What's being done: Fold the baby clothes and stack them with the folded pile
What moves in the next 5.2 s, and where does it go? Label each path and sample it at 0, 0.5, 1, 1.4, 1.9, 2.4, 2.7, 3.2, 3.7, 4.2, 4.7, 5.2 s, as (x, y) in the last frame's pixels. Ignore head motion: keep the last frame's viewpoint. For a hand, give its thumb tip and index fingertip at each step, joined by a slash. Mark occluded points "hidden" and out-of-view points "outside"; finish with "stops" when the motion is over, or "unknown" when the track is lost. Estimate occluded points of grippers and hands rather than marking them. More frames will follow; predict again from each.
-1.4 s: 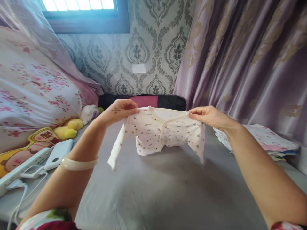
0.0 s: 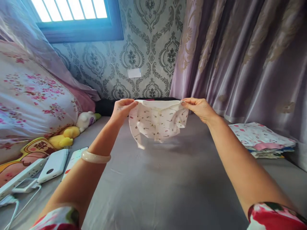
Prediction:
white patterned baby shirt: (158, 121) (161, 121) (158, 132) (156, 156) (158, 162) (157, 155) (157, 149) (157, 149) (157, 146) stops
left hand: (140, 102)/(138, 104) (138, 106)/(139, 105) (126, 117)/(129, 113) (122, 116)/(122, 116) (140, 137)/(143, 135) (145, 130)/(144, 130) (146, 126)/(145, 127) (141, 132)/(137, 131) (133, 149)/(130, 141) (127, 145)/(126, 146) (119, 130)/(119, 131) (132, 135)/(129, 133)
right hand: (180, 104)/(180, 104) (181, 102)/(179, 106) (187, 114)/(183, 116) (186, 111)/(185, 115) (171, 135)/(171, 137) (169, 132)/(170, 133) (170, 128)/(170, 129) (176, 129)/(177, 134) (189, 143)/(186, 141) (191, 138)/(193, 137) (194, 135)/(194, 134) (191, 137)/(188, 136)

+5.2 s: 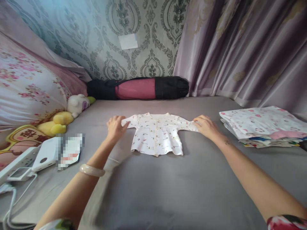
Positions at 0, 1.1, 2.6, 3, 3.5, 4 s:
left hand: (129, 122)/(126, 119) (189, 156)/(190, 157) (136, 125)/(135, 127) (134, 123)/(134, 125) (136, 129)/(136, 124) (153, 129)/(155, 125)
right hand: (195, 124)/(192, 123) (184, 126)/(180, 128) (135, 143)/(133, 145) (127, 153)/(127, 154) (152, 131)/(157, 124) (160, 128)/(161, 122)

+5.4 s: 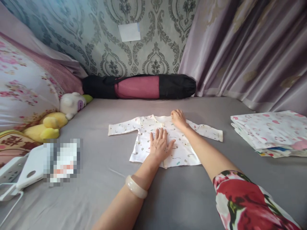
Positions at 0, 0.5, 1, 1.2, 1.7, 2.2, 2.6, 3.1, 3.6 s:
left hand: (174, 139)/(166, 130) (159, 133)/(149, 126) (159, 133)/(150, 126) (162, 133)/(156, 126) (168, 140)/(166, 132) (184, 161)/(174, 139) (184, 164)/(174, 139) (178, 132)/(177, 131) (184, 128)/(185, 123)
right hand: (172, 115)/(170, 115) (152, 116)/(151, 117) (157, 119)/(154, 114) (166, 128)/(166, 121) (171, 137)/(172, 128) (175, 139)/(174, 130) (178, 135)/(172, 131) (212, 128)/(209, 124) (212, 130)/(212, 129)

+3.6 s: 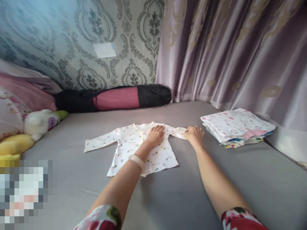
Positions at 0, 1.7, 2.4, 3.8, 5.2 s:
left hand: (163, 133)/(165, 128) (165, 135)/(162, 125) (136, 138)/(135, 128) (136, 142)/(138, 135) (141, 140)/(141, 136)
right hand: (188, 131)/(188, 130) (163, 115)/(164, 117) (144, 123)/(147, 123) (141, 137)/(145, 129) (153, 128)/(159, 123)

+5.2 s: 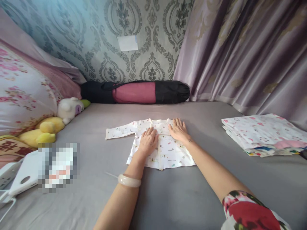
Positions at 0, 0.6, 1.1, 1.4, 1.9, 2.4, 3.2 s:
left hand: (157, 136)/(157, 131) (155, 135)/(155, 132) (148, 132)/(149, 128) (146, 131)/(146, 126) (151, 132)/(153, 127) (158, 139)/(159, 134) (155, 134)/(156, 130)
right hand: (169, 125)/(174, 120) (166, 124)/(171, 119) (162, 125)/(167, 120) (152, 129)/(155, 124) (159, 138)/(162, 130) (179, 148)/(179, 141) (165, 124)/(170, 120)

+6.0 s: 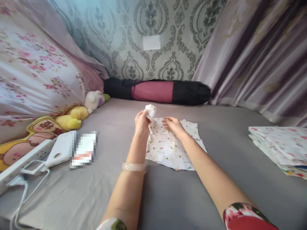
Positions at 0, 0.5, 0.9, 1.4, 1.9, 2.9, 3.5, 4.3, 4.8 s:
right hand: (165, 120)/(162, 118) (183, 118)/(173, 122) (177, 125)/(175, 124) (181, 128)/(180, 129) (178, 127)/(177, 124) unknown

